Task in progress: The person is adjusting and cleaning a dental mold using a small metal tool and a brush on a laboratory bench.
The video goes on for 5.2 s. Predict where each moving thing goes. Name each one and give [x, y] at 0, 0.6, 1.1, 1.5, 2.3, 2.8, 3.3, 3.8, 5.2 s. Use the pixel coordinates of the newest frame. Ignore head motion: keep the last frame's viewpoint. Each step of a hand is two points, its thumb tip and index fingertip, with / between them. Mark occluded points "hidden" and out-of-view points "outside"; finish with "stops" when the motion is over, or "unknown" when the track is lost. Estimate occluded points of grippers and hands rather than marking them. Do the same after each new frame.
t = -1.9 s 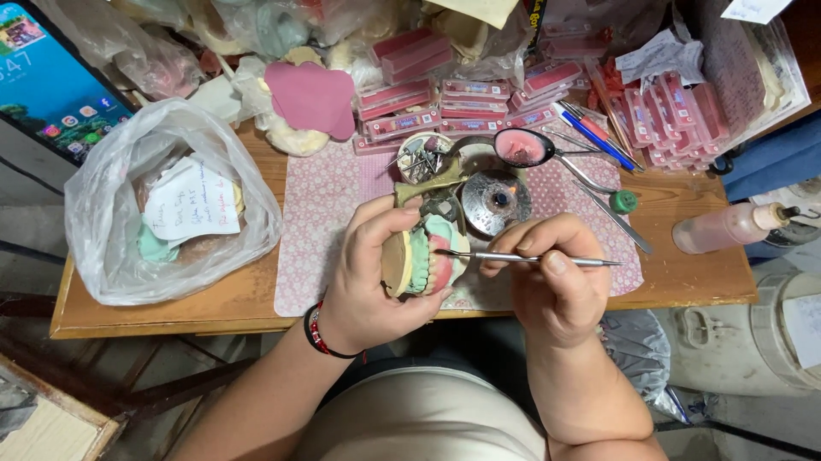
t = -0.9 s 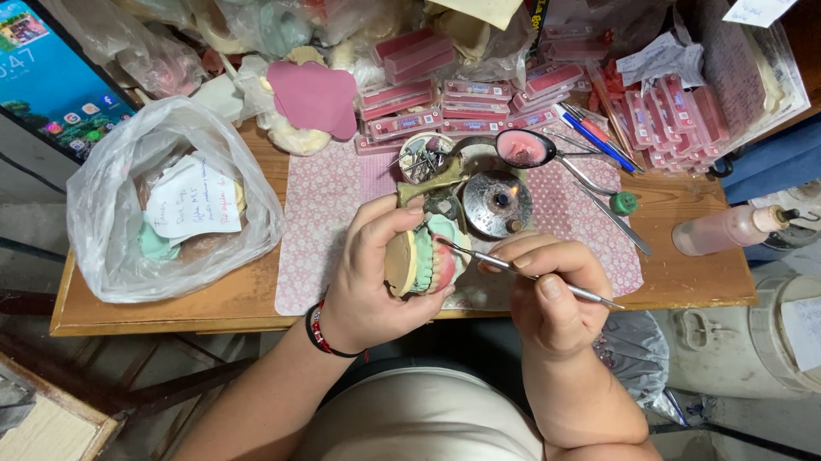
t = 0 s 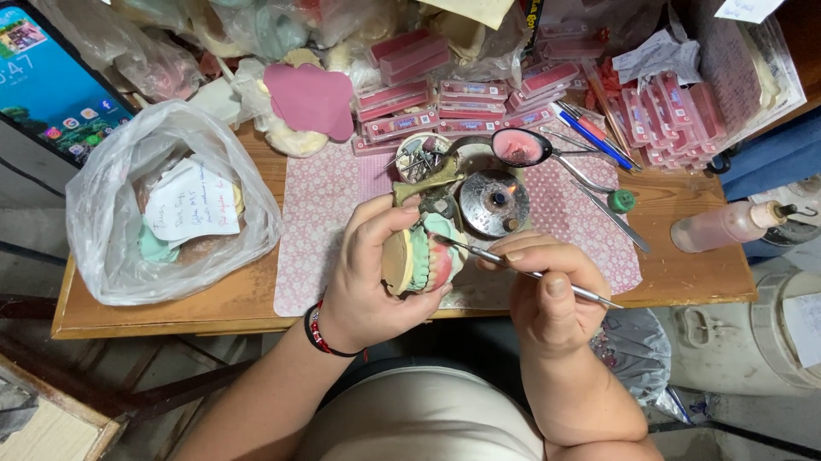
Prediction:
thin metal wax carving tool: [529, 271] [602, 178] [598, 188] [591, 187] [585, 180] [581, 178] [576, 182] [570, 205] [516, 257]
right hand: [550, 278]/[514, 265] [625, 172]/[599, 167] [610, 179]/[591, 179] [599, 180]/[583, 178] [605, 174]/[583, 172] [605, 174]/[581, 170] [614, 182]/[587, 178] [594, 199]/[573, 197] [540, 260]/[512, 251]

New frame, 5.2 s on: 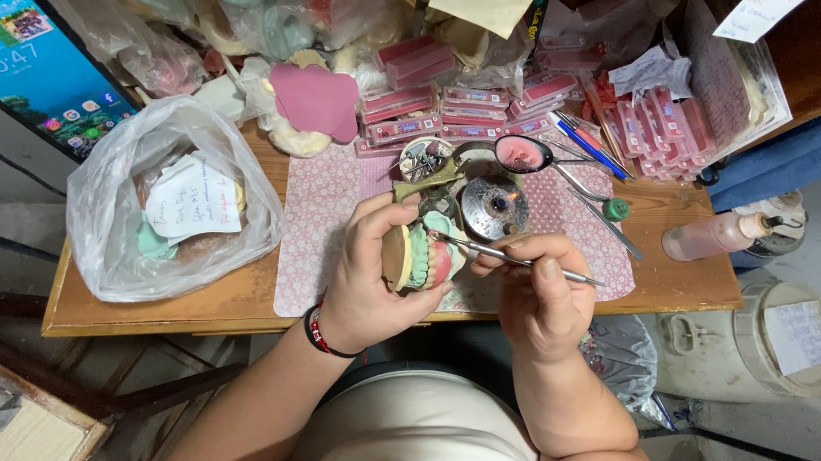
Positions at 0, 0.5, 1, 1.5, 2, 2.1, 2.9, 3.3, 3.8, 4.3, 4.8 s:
dental mold on hinged articulator: [421, 252] [422, 253] [423, 251] [423, 250] [418, 251] [418, 251] [415, 249] [414, 247] [414, 245] [406, 233] [412, 239]
thin metal wax carving tool: [520, 260] [521, 272] [525, 305] [521, 327] [494, 322] [491, 330] [490, 322] [492, 324] [554, 230] stops
left hand: [446, 280]/[408, 213] [446, 281]/[409, 213] [448, 281]/[409, 214] [446, 280]/[408, 215] [441, 280]/[402, 211] [441, 279]/[401, 212] [439, 281]/[396, 210] [441, 281]/[393, 207] [438, 282]/[397, 201] [432, 277]/[391, 184] [433, 280]/[399, 196]
right hand: [544, 263]/[515, 254] [542, 284]/[509, 263] [541, 330]/[503, 290] [538, 363]/[501, 316] [501, 363]/[480, 319] [498, 368]/[477, 324] [499, 362]/[479, 320] [500, 361]/[477, 320] [570, 228]/[551, 224] [576, 223]/[557, 220] [578, 222]/[559, 222]

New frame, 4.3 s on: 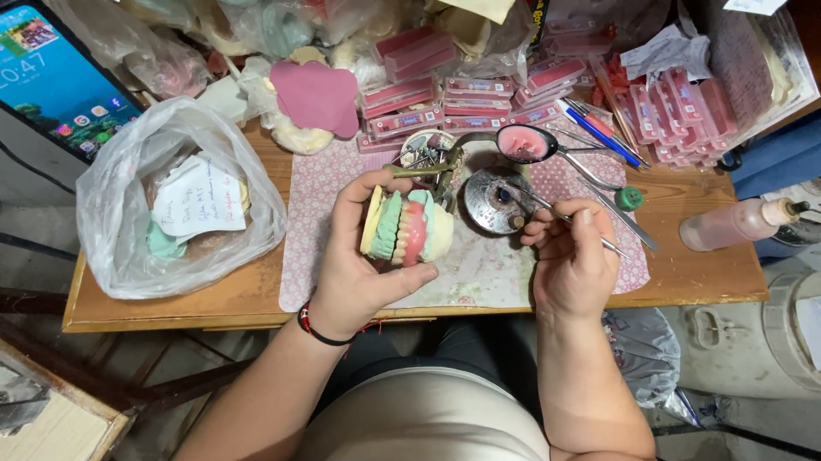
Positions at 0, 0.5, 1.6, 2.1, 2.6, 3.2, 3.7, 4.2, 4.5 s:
dental mold on hinged articulator: [404, 227] [410, 232] [414, 242] [414, 239] [414, 239] [414, 241] [413, 241] stops
thin metal wax carving tool: [562, 218] [564, 218] [569, 247] [505, 278] [503, 285] [509, 283] [507, 285] [481, 304] [482, 317]
left hand: [430, 270]/[388, 178] [432, 274]/[395, 189] [441, 280]/[399, 201] [441, 278]/[401, 197] [441, 280]/[400, 196] [440, 281]/[402, 199] [442, 279]/[401, 197] [437, 273]/[391, 193] [436, 272]/[390, 192]
right hand: [582, 213]/[563, 210] [585, 212]/[565, 212] [582, 247]/[562, 245] [517, 288]/[500, 279] [516, 299]/[497, 287] [518, 292]/[501, 283] [523, 297]/[500, 283] [490, 342]/[471, 292] [491, 357]/[472, 306]

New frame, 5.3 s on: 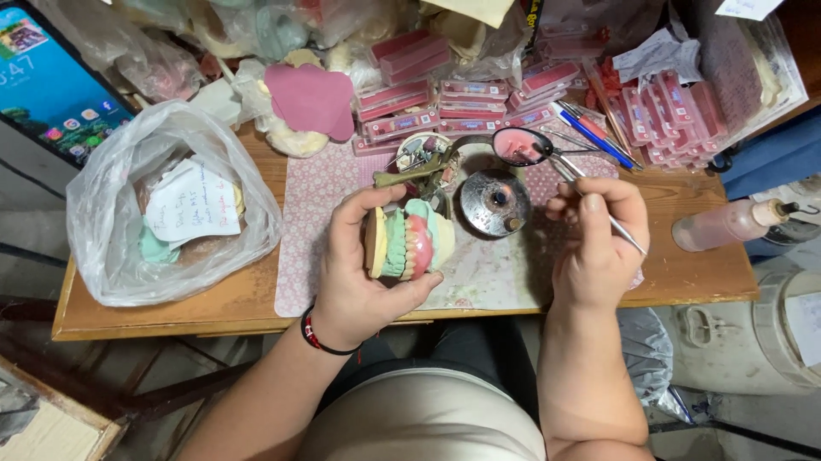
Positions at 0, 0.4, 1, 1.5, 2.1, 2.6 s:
dental mold on hinged articulator: [407, 239] [409, 239] [416, 256] [431, 274] [432, 268] [421, 264]
thin metal wax carving tool: [589, 199] [589, 204] [509, 260] [526, 269] [510, 257] [507, 267]
left hand: [434, 274]/[386, 197] [434, 275]/[387, 198] [443, 288]/[399, 215] [452, 297]/[424, 241] [435, 335]/[429, 229] [374, 284]/[395, 195]
right hand: [590, 194]/[583, 191] [589, 200]/[584, 196] [456, 298]/[487, 278] [472, 303]/[502, 291] [469, 300]/[502, 284] [464, 319]/[497, 288]

